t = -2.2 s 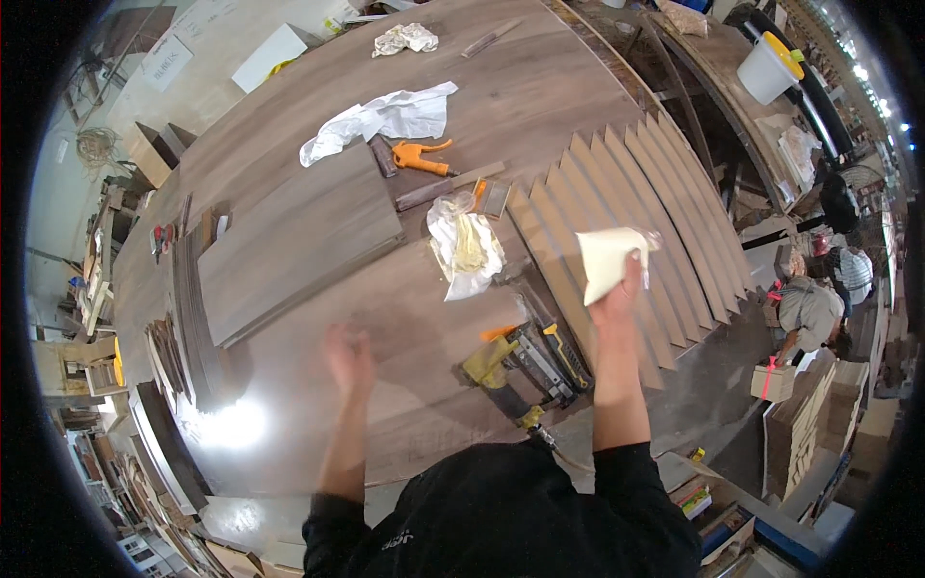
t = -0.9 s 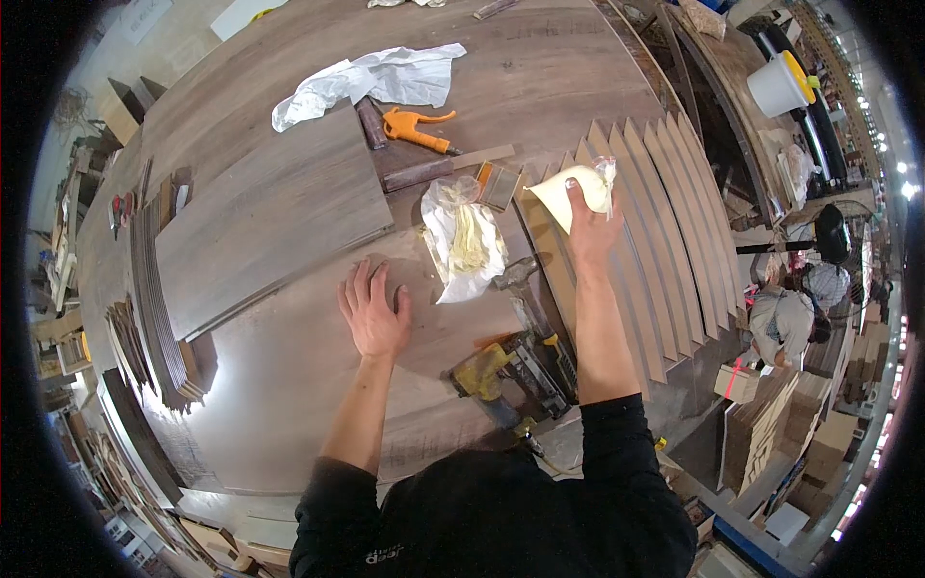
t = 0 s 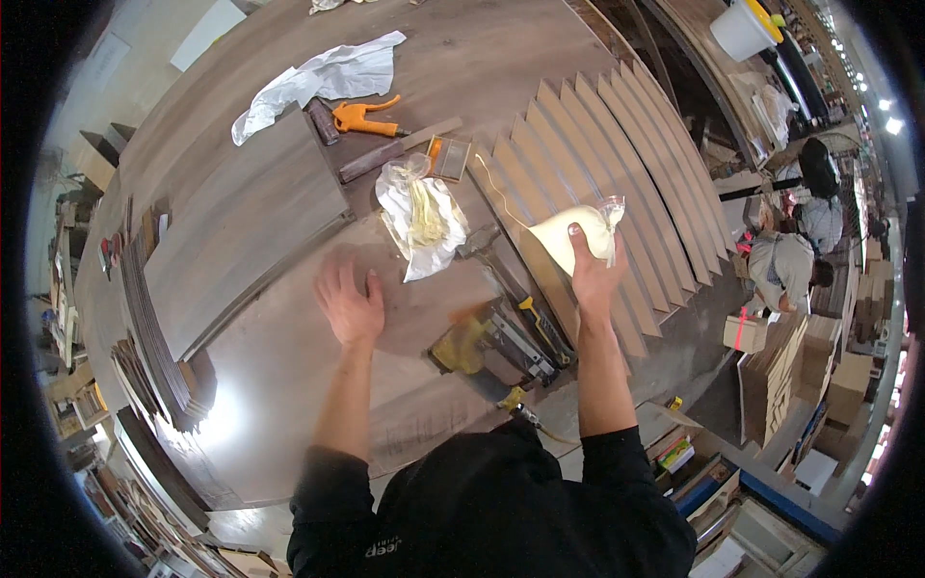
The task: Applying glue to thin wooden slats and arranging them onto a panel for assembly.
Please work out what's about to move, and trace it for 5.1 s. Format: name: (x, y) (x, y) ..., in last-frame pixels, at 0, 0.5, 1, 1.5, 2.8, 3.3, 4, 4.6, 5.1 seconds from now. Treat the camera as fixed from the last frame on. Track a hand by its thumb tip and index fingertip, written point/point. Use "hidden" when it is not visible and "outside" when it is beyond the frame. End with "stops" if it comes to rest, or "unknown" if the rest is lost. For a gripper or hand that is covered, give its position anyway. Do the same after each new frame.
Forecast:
plastic bag of pale yellow glue: (572, 234) (594, 290) (614, 346) (631, 379) (462, 353) (366, 313) (350, 323) (556, 225) (528, 160)
left hand: (369, 276)/(349, 254) (365, 272)/(346, 249) (365, 270)/(343, 248) (361, 268)/(342, 246) (493, 385)/(467, 334) (368, 325)/(349, 301) (371, 330)/(343, 316) (440, 309)/(406, 261) (378, 307)/(357, 286)
right hand: (574, 226)/(589, 216) (594, 287)/(611, 282) (620, 344)/(632, 338) (634, 376)/(644, 373) (509, 347)/(476, 318) (607, 96)/(612, 91) (564, 153)/(572, 130) (581, 218)/(561, 202) (523, 155)/(545, 143)

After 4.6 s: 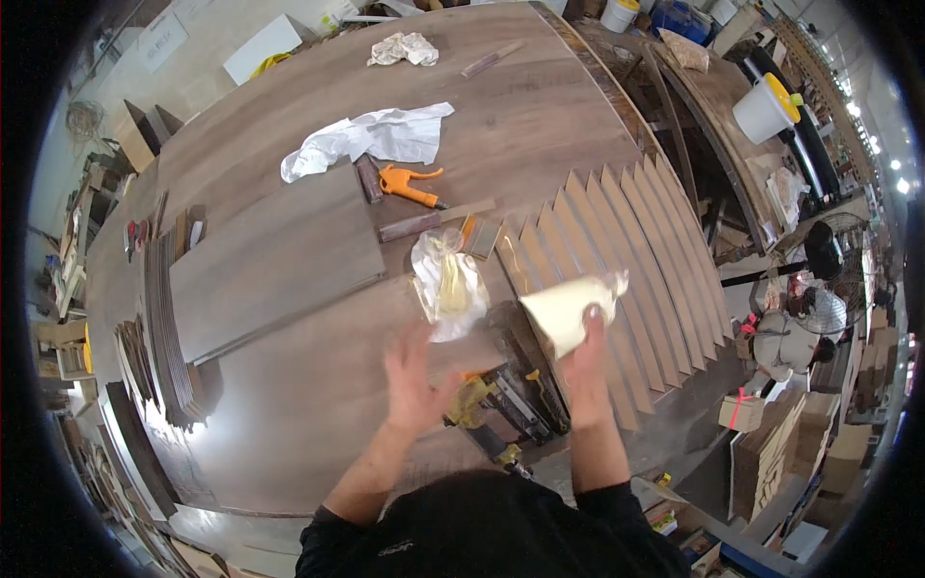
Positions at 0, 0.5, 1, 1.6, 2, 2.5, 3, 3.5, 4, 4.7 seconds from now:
plastic bag of pale yellow glue: (568, 308) (551, 246) (562, 268) (590, 336) (603, 375) (610, 426) (624, 456) (633, 459) (478, 398) (371, 378)
left hand: (456, 370)/(432, 324) (396, 358)/(379, 335) (396, 357)/(380, 335) (391, 354)/(377, 332) (390, 351)/(374, 329) (386, 346)/(373, 323) (381, 340)/(368, 320) (377, 341)/(364, 321) (497, 426)/(482, 380) (387, 387)/(351, 366)
right hand: (591, 305)/(576, 287) (547, 242)/(568, 232) (560, 265)/(576, 253) (592, 331)/(603, 325) (605, 372)/(613, 362) (618, 425)/(626, 418) (627, 453)/(634, 447) (644, 460)/(651, 449) (540, 408)/(505, 364) (635, 147)/(643, 142)

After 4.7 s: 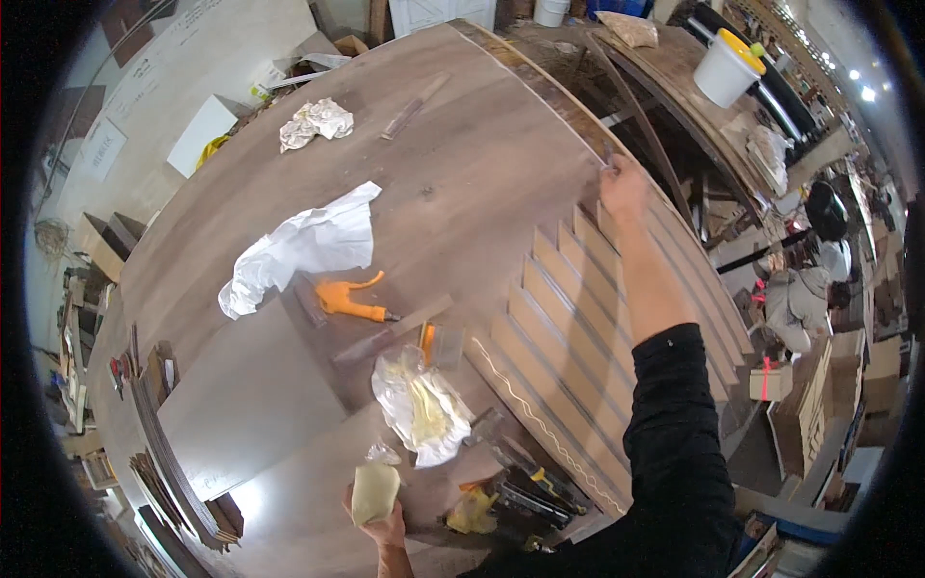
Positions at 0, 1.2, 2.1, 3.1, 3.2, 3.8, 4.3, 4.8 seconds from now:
plastic bag of pale yellow glue: (376, 490) (397, 511) (460, 536) outside outside outside stops
small metal cutter blade: (606, 165) (518, 537) (494, 523) (522, 577) (527, 573) (538, 557) (543, 569) (500, 552)
left hand: (393, 496)/(353, 481) (417, 526)/(395, 501) (461, 555)/(430, 536) outside outside/(450, 577) outside/(441, 577) outside/(439, 577) outside
right hand: (607, 169)/(614, 159) (530, 532)/(517, 528) (475, 532)/(476, 515) outside outside/(502, 573) (530, 547)/(533, 549) (541, 560)/(534, 550) (509, 556)/(501, 546)

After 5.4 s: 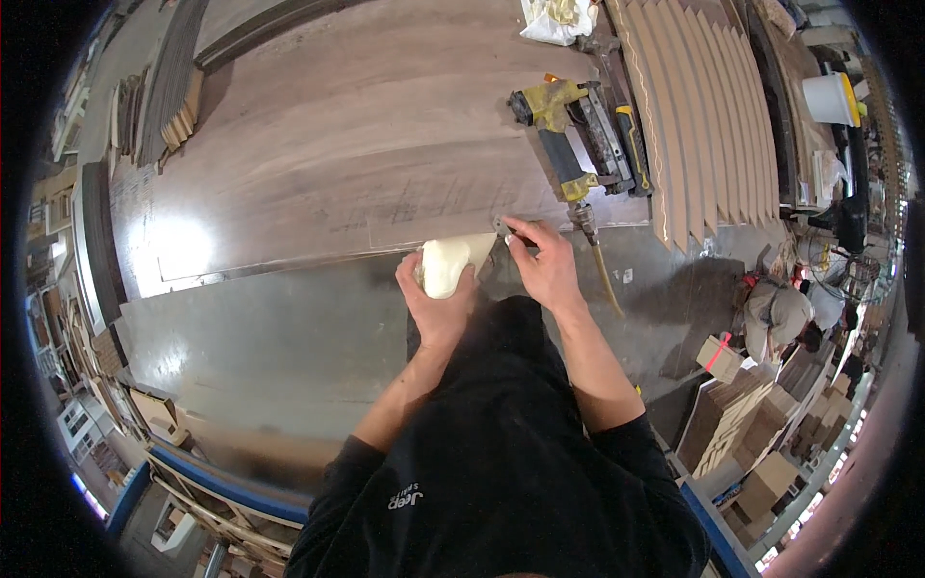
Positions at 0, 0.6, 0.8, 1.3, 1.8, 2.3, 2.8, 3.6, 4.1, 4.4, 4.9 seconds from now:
plastic bag of pale yellow glue: (452, 263) (452, 264) (451, 264) (411, 278) (369, 286) (355, 288) stops
small metal cutter blade: (503, 228) (503, 231) (503, 231) (494, 236) (411, 245) (391, 243) stops
left hand: (467, 268)/(417, 251) (465, 271)/(416, 251) (464, 272)/(415, 253) (422, 282)/(370, 273) (381, 291)/(330, 291) (370, 292)/(319, 291) stops
right hand: (514, 238)/(507, 217) (511, 238)/(504, 219) (511, 238)/(504, 220) (502, 243)/(498, 220) (418, 252)/(413, 231) (402, 251)/(394, 229) stops

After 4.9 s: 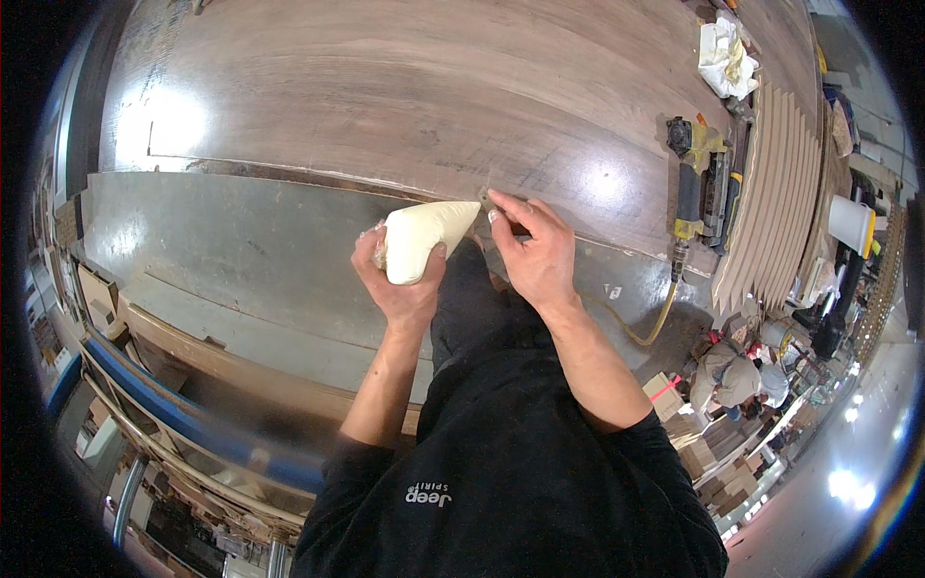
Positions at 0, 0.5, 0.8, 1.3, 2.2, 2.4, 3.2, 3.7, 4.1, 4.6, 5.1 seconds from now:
plastic bag of pale yellow glue: (426, 236) (425, 237) (421, 234) (413, 248) (404, 285) (444, 278) (667, 324) (730, 362) (766, 339) (807, 307) (815, 288)
small metal cutter blade: (487, 202) (485, 203) (482, 201) (498, 217) hidden hidden (641, 346) (704, 393) (765, 366) (811, 296) (835, 234)
left hand: (439, 246)/(377, 228) (439, 246)/(379, 227) (436, 244)/(373, 224) (400, 250)/(379, 218) (351, 266)/(392, 230) (393, 249)/(448, 220) (691, 276)/(693, 305) (746, 347)/(741, 344) (777, 330)/(770, 323) (811, 312)/(808, 288) (818, 282)/(818, 266)
right hand: (499, 215)/(496, 190) (494, 215)/(492, 194) (492, 218)/(488, 196) (506, 223)/(507, 198) (460, 242)/(455, 221) (519, 252)/(525, 227) (645, 344)/(644, 334) (708, 390)/(711, 385) (764, 367)/(767, 363) (811, 300)/(812, 296) (834, 238)/(834, 233)

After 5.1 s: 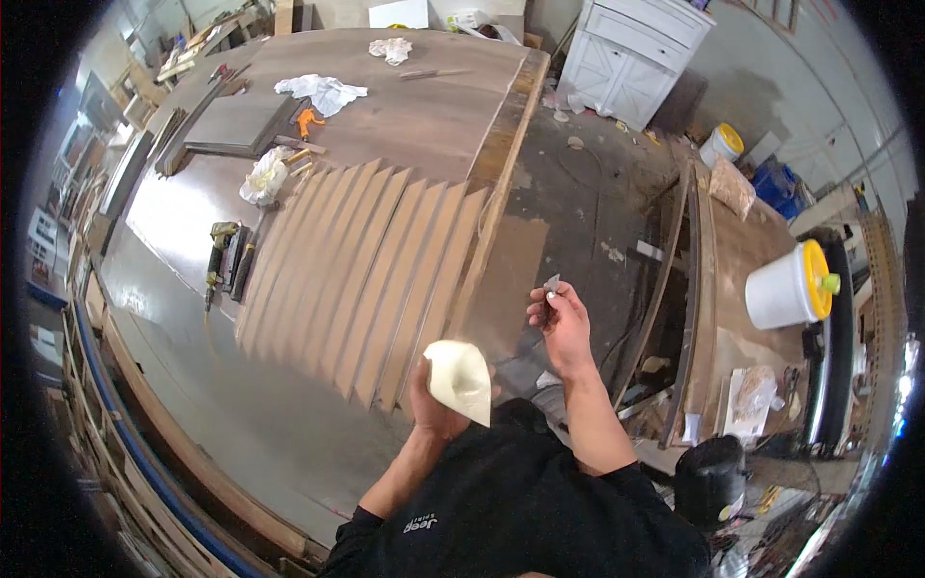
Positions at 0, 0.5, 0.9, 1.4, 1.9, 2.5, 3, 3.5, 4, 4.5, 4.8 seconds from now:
plastic bag of pale yellow glue: (460, 379) (482, 261) (525, 205) (522, 210) (516, 221) stops
small metal cutter blade: (552, 286) (542, 214) (557, 156) (536, 169) (520, 178) (506, 184) stops
left hand: (421, 355)/(465, 341) (466, 262)/(460, 251) (520, 204)/(496, 214) (524, 209)/(501, 220) (524, 215)/(502, 241) stops
right hand: (552, 295)/(548, 286) (519, 228)/(511, 217) (547, 167)/(538, 163) (534, 167)/(511, 151) (527, 176)/(517, 177) (517, 180)/(502, 176) stops

